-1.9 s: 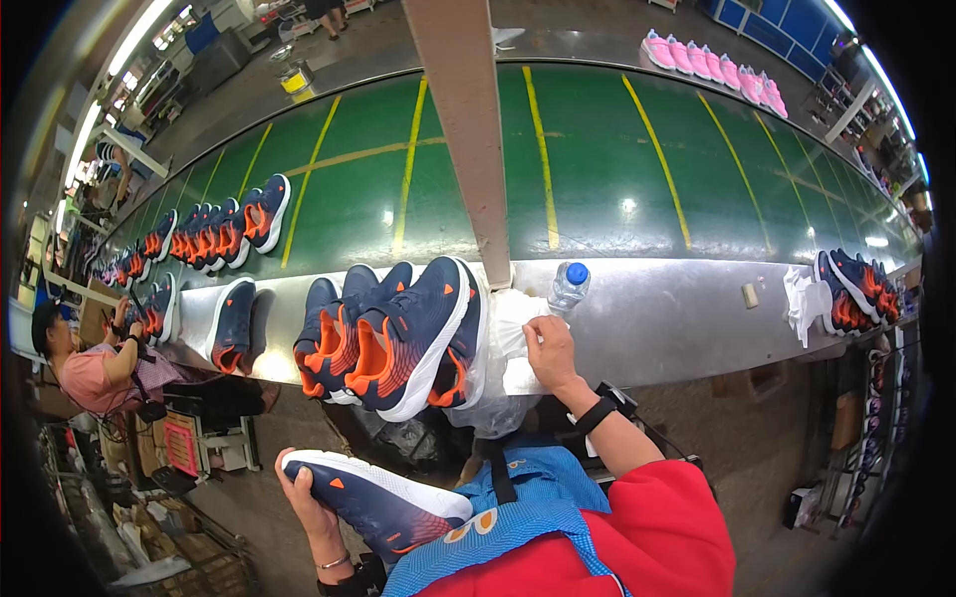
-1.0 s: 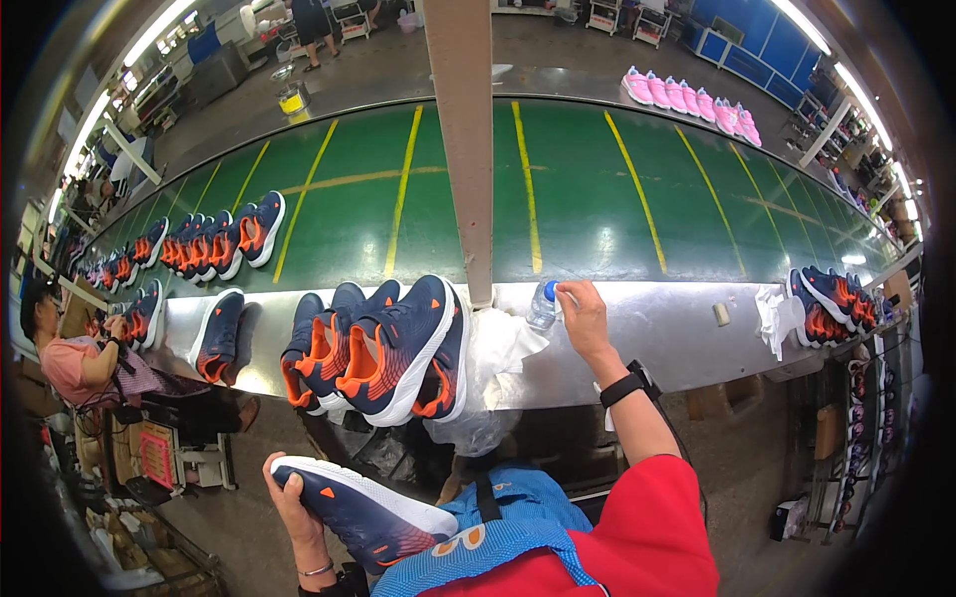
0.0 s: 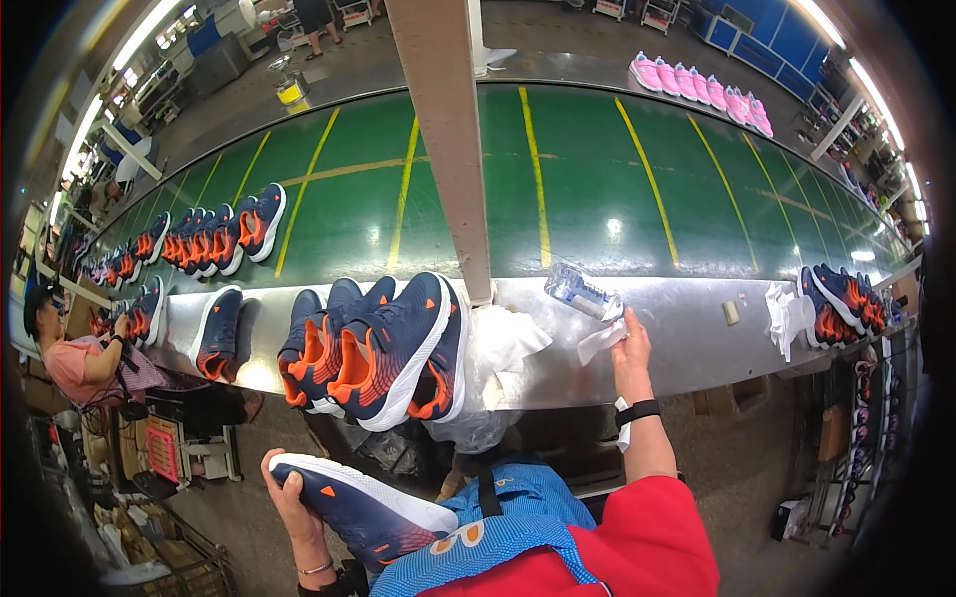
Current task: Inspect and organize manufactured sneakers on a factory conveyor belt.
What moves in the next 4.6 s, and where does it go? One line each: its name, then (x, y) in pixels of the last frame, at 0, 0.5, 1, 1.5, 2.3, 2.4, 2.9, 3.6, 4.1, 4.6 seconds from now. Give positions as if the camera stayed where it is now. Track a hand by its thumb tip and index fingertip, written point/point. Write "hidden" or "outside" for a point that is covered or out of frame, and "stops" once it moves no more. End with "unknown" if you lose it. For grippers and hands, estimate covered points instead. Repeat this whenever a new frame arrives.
navy and orange sneaker: (363, 512) (369, 515) (385, 503) (399, 503) (437, 500) stops
small white wiping cloth: (602, 342) (584, 292) (570, 285) (510, 417) (447, 450) (447, 451) (457, 446) (467, 449) stops
clear plastic bottle with blue cap: (583, 294) (560, 291) (550, 293) (543, 303) stops
left hand: (295, 475)/(279, 449) (301, 482)/(284, 454) (340, 474)/(319, 444) (374, 466)/(354, 437) (434, 455)/(411, 426) (433, 455)/(410, 425) (441, 458)/(416, 429) stops
right hand: (628, 308)/(629, 313) (570, 284)/(585, 273) (569, 285)/(568, 273) (517, 381)/(512, 373) (459, 460)/(444, 452) (455, 460)/(444, 450) (451, 451)/(453, 441) stops

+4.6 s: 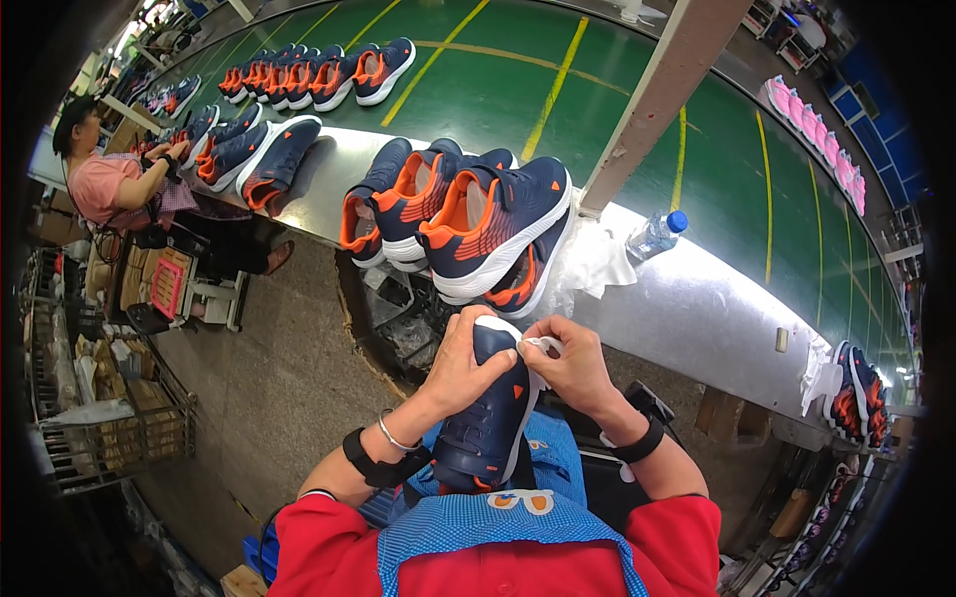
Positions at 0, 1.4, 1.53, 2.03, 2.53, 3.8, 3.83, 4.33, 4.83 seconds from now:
small white wiping cloth: (541, 346) (539, 352) (539, 355) (541, 356) (536, 360) (521, 357) (521, 359) (518, 355) (509, 346)
left hand: (507, 355)/(490, 318) (508, 357)/(488, 318) (505, 357)/(488, 321) (506, 359)/(488, 321) (496, 351)/(481, 315) (489, 352)/(470, 318) stops
right hand: (525, 348)/(531, 343) (521, 349)/(528, 350) (522, 354)/(528, 353) (523, 351)/(529, 351) (523, 359)/(529, 345) (516, 354)/(515, 344) (516, 356)/(514, 346) stops

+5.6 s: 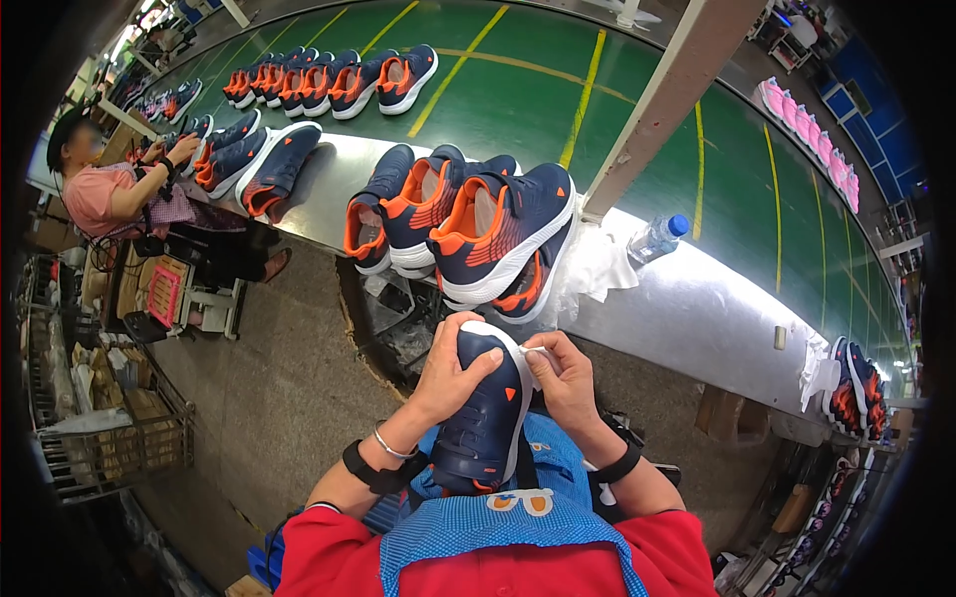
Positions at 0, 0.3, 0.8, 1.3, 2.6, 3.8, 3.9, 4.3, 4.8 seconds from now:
navy and orange sneaker: (481, 409) (479, 407) (464, 412) (456, 409) (453, 410) (385, 384) (372, 370) (315, 285) (314, 246)
small white wiping cloth: (533, 354) (531, 357) (512, 367) (510, 369) (517, 367) hidden hidden hidden hidden
left hand: (496, 356)/(478, 323) (490, 356)/(475, 322) (461, 352)/(460, 324) (461, 339)/(467, 317) (468, 330)/(465, 321) (349, 302)/(355, 302) (332, 289)/(338, 291) (278, 215)/(279, 205) (265, 199)/(274, 179)
right hand: (527, 356)/(526, 347) (525, 349)/(517, 346) (503, 359)/(495, 356) (499, 362)/(494, 356) (520, 338)/(517, 335) (466, 413)/(466, 369) (420, 428)/(422, 367) (332, 340)/(349, 290) (308, 287)/(323, 267)

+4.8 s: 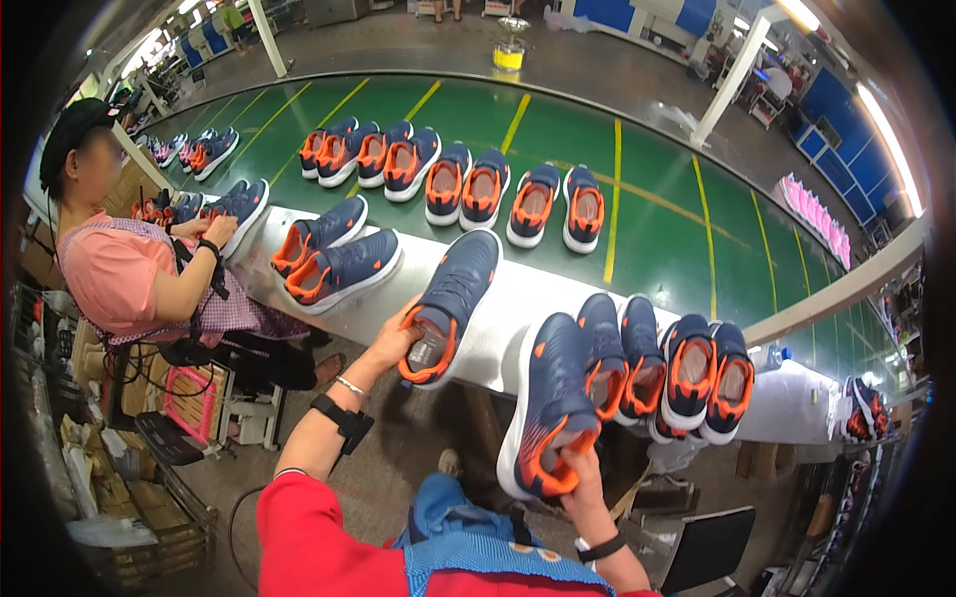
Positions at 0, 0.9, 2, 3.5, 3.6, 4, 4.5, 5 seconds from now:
navy and orange sneaker: (550, 406) (534, 389) (515, 343) (513, 353) (517, 353) (523, 328) (530, 332) (505, 330)
navy and orange sneaker: (451, 306) (463, 365) (460, 321) (434, 314) (436, 314) (450, 300) (450, 283) (456, 310)
left hand: (419, 333)/(425, 305) (436, 384)/(453, 382) (441, 369)/(424, 311) (418, 293)/(429, 296) (418, 291)/(430, 297) (418, 271)/(449, 281) (417, 261)/(446, 270) (434, 295)/(449, 311)
right hand: (564, 452)/(564, 426) (541, 433)/(535, 413) (496, 390)/(553, 364) (541, 353)/(538, 350) (545, 352)/(540, 350) (561, 324)/(537, 309) (565, 335)/(541, 321) (532, 345)/(522, 341)

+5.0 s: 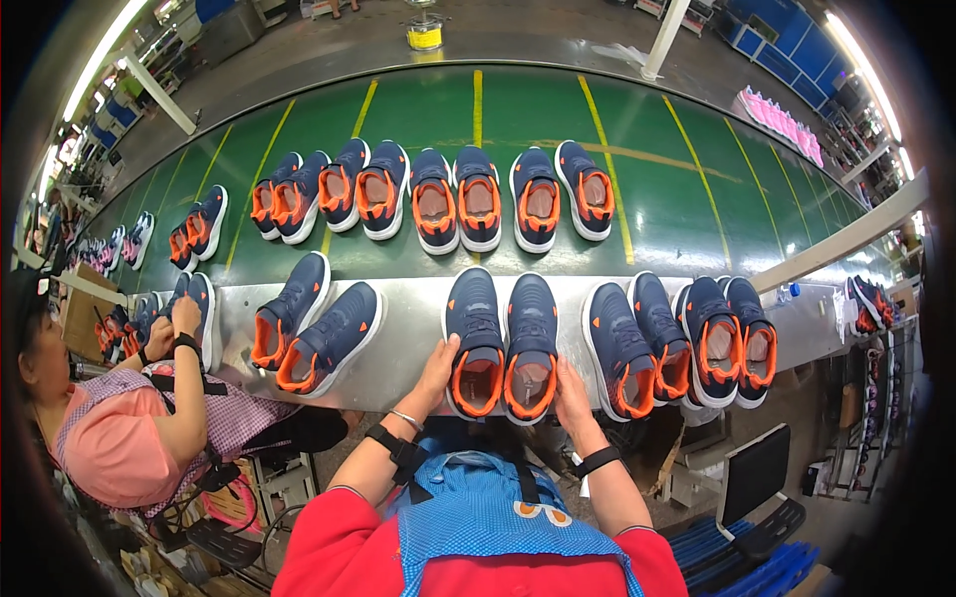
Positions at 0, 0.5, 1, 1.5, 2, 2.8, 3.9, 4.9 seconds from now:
navy and orange sneaker: (530, 346) (547, 355) (545, 376) (534, 375) (639, 358) (659, 343) (668, 330) (659, 336)
navy and orange sneaker: (475, 340) (448, 352) (493, 351) (541, 349) (590, 346) (614, 338) (623, 355) (623, 358)
left hand: (449, 334)/(466, 340) (434, 362)/(450, 361) unknown
right hand: (563, 358)/(549, 350) (555, 388)/(550, 374) (538, 392)/(518, 388) (541, 405)/(531, 392) (665, 395)/(668, 379) (702, 382)/(707, 363) (697, 389)/(718, 364) (676, 365)/(676, 344)

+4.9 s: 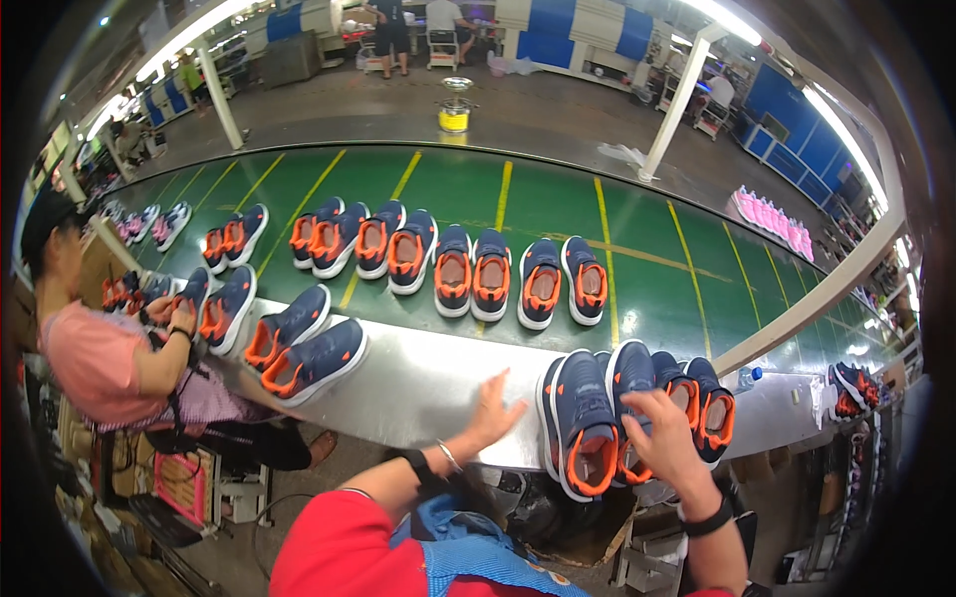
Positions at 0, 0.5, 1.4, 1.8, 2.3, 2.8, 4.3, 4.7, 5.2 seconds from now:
pair of navy and orange sneakers: (472, 273) (496, 271) (500, 278) (457, 286) (409, 366) (421, 360) (440, 391) stops
navy and orange sneaker: (539, 282) (569, 288) (577, 294) (564, 281) (491, 399) (479, 407) (452, 404) (410, 401) (383, 416)
navy and orange sneaker: (584, 279) (612, 281) (615, 288) (607, 283) (542, 399) (530, 406) (501, 411) (488, 414) (458, 445)
left hand: (526, 406)/(506, 371) (507, 304)/(512, 280) (529, 325)/(525, 310) (470, 365)/(473, 338) (399, 452)/(406, 433) (423, 454)/(430, 422) (432, 425)/(434, 393) (420, 417)/(427, 405) (430, 470)/(439, 463)
right hand: (628, 419)/(628, 400) (616, 319)/(607, 283) (595, 335)/(596, 312) (581, 318)/(591, 302) (494, 462)/(497, 439) (485, 471)/(486, 450) (507, 451)/(520, 441) (499, 468)/(502, 446) (475, 499)/(470, 472)

